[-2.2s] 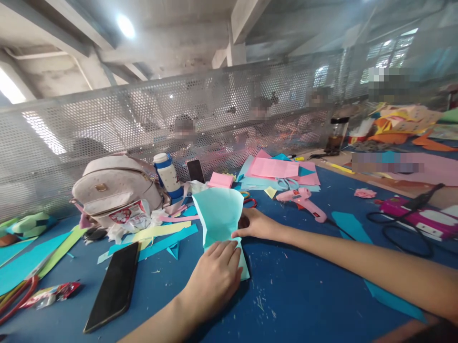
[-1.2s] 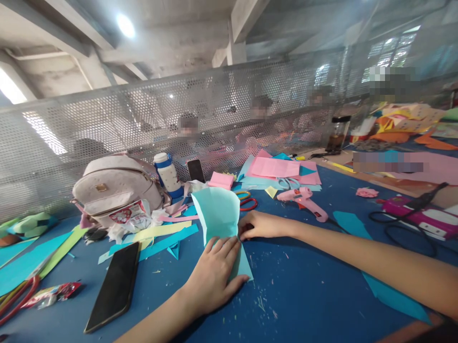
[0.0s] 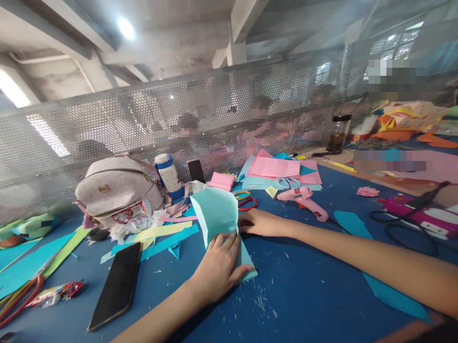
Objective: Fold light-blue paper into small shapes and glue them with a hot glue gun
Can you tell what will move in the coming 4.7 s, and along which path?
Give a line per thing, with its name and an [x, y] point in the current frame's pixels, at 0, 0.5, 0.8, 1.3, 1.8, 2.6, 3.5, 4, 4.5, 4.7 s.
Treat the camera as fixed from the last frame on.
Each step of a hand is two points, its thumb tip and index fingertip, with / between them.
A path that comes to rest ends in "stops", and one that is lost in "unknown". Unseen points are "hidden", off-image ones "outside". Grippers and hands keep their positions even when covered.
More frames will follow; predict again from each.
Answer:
light-blue folded paper sheet: [220, 227] [221, 226] [221, 226] [221, 226] [219, 227] [218, 218] stops
left hand: [253, 266]/[243, 237] [249, 268]/[247, 242] [249, 268]/[246, 242] [246, 268]/[247, 245] [242, 256]/[243, 236] [232, 255]/[239, 236] [230, 252]/[237, 232] [230, 250]/[236, 230] [230, 252]/[237, 234] [231, 253]/[239, 237]
right hand: [241, 230]/[237, 231] [243, 236]/[241, 235] [243, 236]/[242, 236] [243, 236]/[241, 236] [237, 228]/[235, 221] [235, 230]/[231, 231] [234, 227]/[234, 232] [233, 226]/[227, 228] [233, 228]/[234, 233] [233, 228]/[236, 233]

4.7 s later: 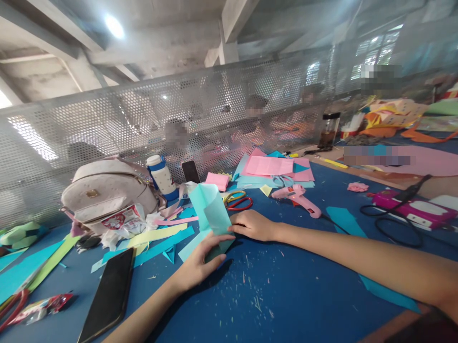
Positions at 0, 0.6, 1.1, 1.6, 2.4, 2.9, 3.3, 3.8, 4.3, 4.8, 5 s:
light-blue folded paper sheet: [211, 220] [211, 221] [211, 219] [212, 221] [215, 222] [213, 226] [215, 226] [215, 230] [215, 221] [212, 211] [215, 226]
left hand: [226, 255]/[233, 237] [226, 255]/[238, 247] [225, 256]/[237, 245] [224, 260]/[234, 245] [215, 235]/[208, 226] [219, 238]/[218, 237] [222, 242]/[226, 238] [218, 236]/[223, 237] [191, 215]/[184, 187] [202, 201]/[215, 195] [206, 207]/[217, 207]
right hand: [227, 229]/[230, 234] [229, 228]/[239, 234] [230, 220]/[231, 226] [229, 224]/[223, 221] [228, 219]/[229, 196] [221, 243]/[230, 237] [222, 241]/[229, 242] [224, 242]/[232, 238] [212, 192]/[223, 199] [202, 180]/[202, 162] [202, 201]/[204, 200]

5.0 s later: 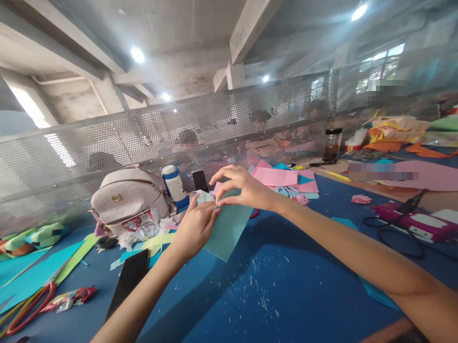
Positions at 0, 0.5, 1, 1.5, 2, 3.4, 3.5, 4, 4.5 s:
light-blue folded paper sheet: [228, 226] [229, 226] [236, 221] [237, 215] [239, 208] [217, 210] [217, 206] [213, 207] [209, 205]
left hand: [220, 210]/[228, 211] [221, 211]/[218, 227] [223, 211]/[213, 227] [223, 208]/[214, 228] [216, 203]/[209, 222] [196, 197]/[222, 200] [195, 196]/[223, 200] [199, 201]/[222, 202] [195, 204]/[217, 200]
right hand: [217, 205]/[219, 203] [237, 176]/[238, 178] [230, 180]/[233, 184] [234, 177]/[234, 180] [237, 168]/[237, 172] [244, 154]/[236, 157] [242, 161]/[232, 160] [227, 200]/[219, 203] [232, 206]/[231, 210]

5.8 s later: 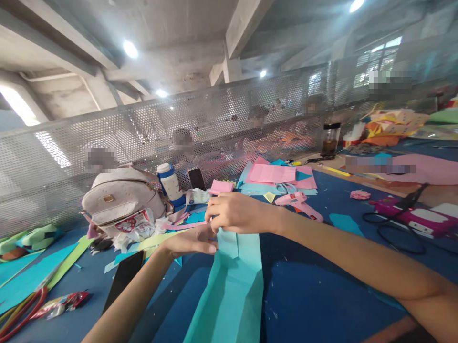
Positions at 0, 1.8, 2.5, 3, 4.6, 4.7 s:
light-blue folded paper sheet: [233, 281] [240, 275] [227, 242] [245, 260] [241, 243] [240, 242]
left hand: [219, 248]/[228, 239] [233, 254]/[235, 243] [233, 255]/[229, 242] [226, 242]/[227, 231] [235, 269]/[243, 261] [235, 270]/[243, 262]
right hand: [216, 225]/[217, 231] [255, 262]/[252, 250] [257, 287]/[245, 258] [274, 255]/[264, 259] [287, 314]/[279, 314] [285, 320]/[274, 315]

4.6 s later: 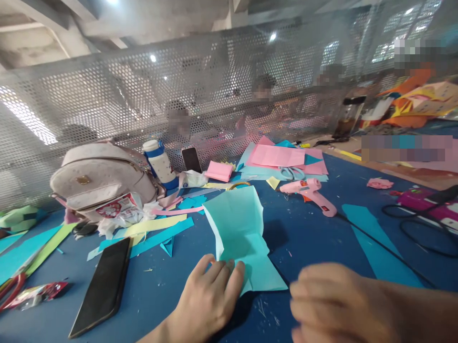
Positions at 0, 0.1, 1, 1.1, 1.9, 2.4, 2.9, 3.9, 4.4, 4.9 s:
light-blue folded paper sheet: [241, 243] [241, 242] [242, 249] [242, 247] [234, 230] [238, 236] [239, 234] [232, 220] [231, 222] [230, 218]
left hand: [233, 278]/[244, 264] [233, 279]/[243, 265] [229, 292]/[249, 262] [229, 287]/[249, 260] [225, 273]/[251, 254] [221, 288]/[240, 275] [217, 283]/[229, 271] [216, 283]/[233, 262] [218, 283]/[231, 268] [218, 283]/[233, 266]
right hand: outside outside/[283, 342] [279, 257]/[272, 258] [280, 250]/[264, 252] [272, 249]/[272, 258] [274, 250]/[272, 261] [275, 248]/[272, 259] [263, 297]/[243, 271] [266, 292]/[244, 274] [262, 235]/[252, 224]

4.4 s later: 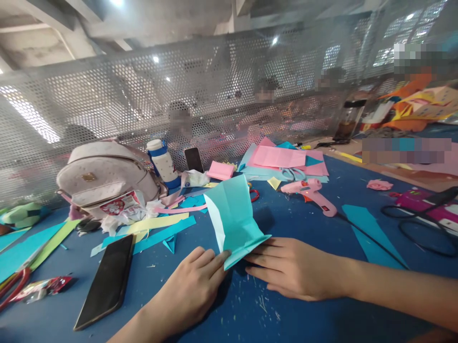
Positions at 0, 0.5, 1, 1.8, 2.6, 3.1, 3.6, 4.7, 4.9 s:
left hand: [221, 279]/[233, 264] [221, 279]/[235, 263] [219, 278]/[234, 261] [223, 280]/[235, 260] [227, 281]/[237, 257] [229, 285]/[242, 260] [235, 289]/[244, 257] [236, 291]/[241, 254] [236, 292]/[241, 256]
right hand: [268, 287]/[247, 270] [264, 232]/[255, 221] [257, 248]/[255, 245] [260, 242]/[250, 237] [256, 239]/[254, 238] [265, 234]/[254, 238] [265, 235]/[252, 237] [266, 234]/[256, 238] [283, 246]/[252, 230]

